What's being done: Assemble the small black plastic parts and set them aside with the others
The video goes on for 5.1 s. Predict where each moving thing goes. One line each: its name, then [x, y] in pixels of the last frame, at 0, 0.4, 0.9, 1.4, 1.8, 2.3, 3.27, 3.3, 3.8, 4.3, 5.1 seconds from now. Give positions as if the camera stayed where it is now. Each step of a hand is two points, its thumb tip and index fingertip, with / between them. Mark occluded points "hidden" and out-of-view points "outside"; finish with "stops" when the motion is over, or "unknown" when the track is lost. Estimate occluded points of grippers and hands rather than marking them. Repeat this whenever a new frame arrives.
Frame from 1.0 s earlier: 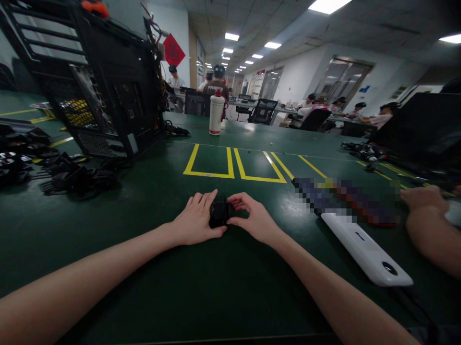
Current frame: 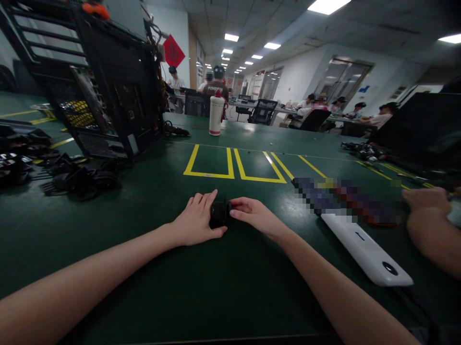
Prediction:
right hand: [232, 215]/[228, 203] [231, 224]/[230, 201] [231, 222]/[228, 205] [232, 213]/[228, 205] [231, 217]/[229, 200] [230, 222]/[228, 200] [230, 220]/[230, 198] [230, 218]/[230, 198] [230, 224]/[229, 199] [233, 214]/[230, 198] [231, 220]/[230, 199]

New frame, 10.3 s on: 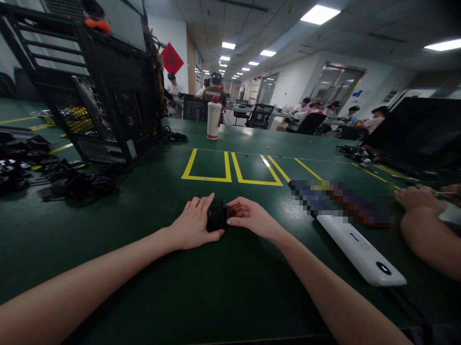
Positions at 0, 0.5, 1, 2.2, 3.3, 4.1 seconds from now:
left hand: [223, 232]/[216, 195] [223, 232]/[216, 195] [223, 232]/[216, 195] [219, 230]/[215, 204] [223, 231]/[215, 211] [223, 231]/[214, 212]

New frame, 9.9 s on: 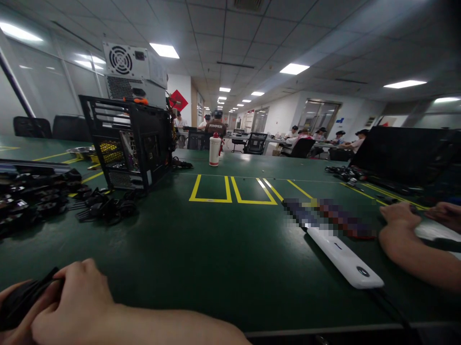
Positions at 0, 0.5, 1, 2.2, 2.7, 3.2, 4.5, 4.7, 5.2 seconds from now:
black cylindrical plastic part: [29, 299] [21, 303] [61, 281] [17, 277] [11, 273] [37, 269] [214, 216] stops
right hand: [45, 307]/[62, 278] [38, 320]/[53, 291] [82, 284]/[82, 260] [38, 277]/[47, 259] [79, 218]/[70, 208] [102, 192]/[103, 189] [219, 222]/[218, 209] [221, 217]/[219, 214] [222, 218]/[220, 210]

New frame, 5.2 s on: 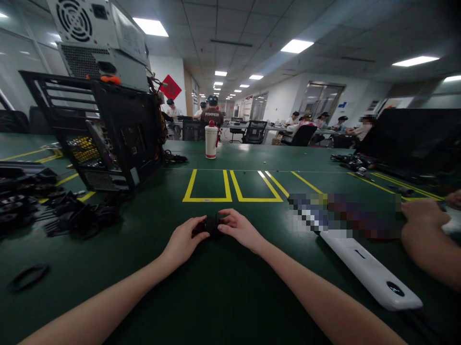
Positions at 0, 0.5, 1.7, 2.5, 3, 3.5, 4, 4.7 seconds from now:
left hand: [206, 233]/[208, 217] [207, 233]/[209, 218] [215, 242]/[209, 215] [215, 242]/[207, 214] [215, 241]/[205, 214] [207, 236]/[210, 214] [208, 236]/[213, 213] [218, 243]/[210, 212]

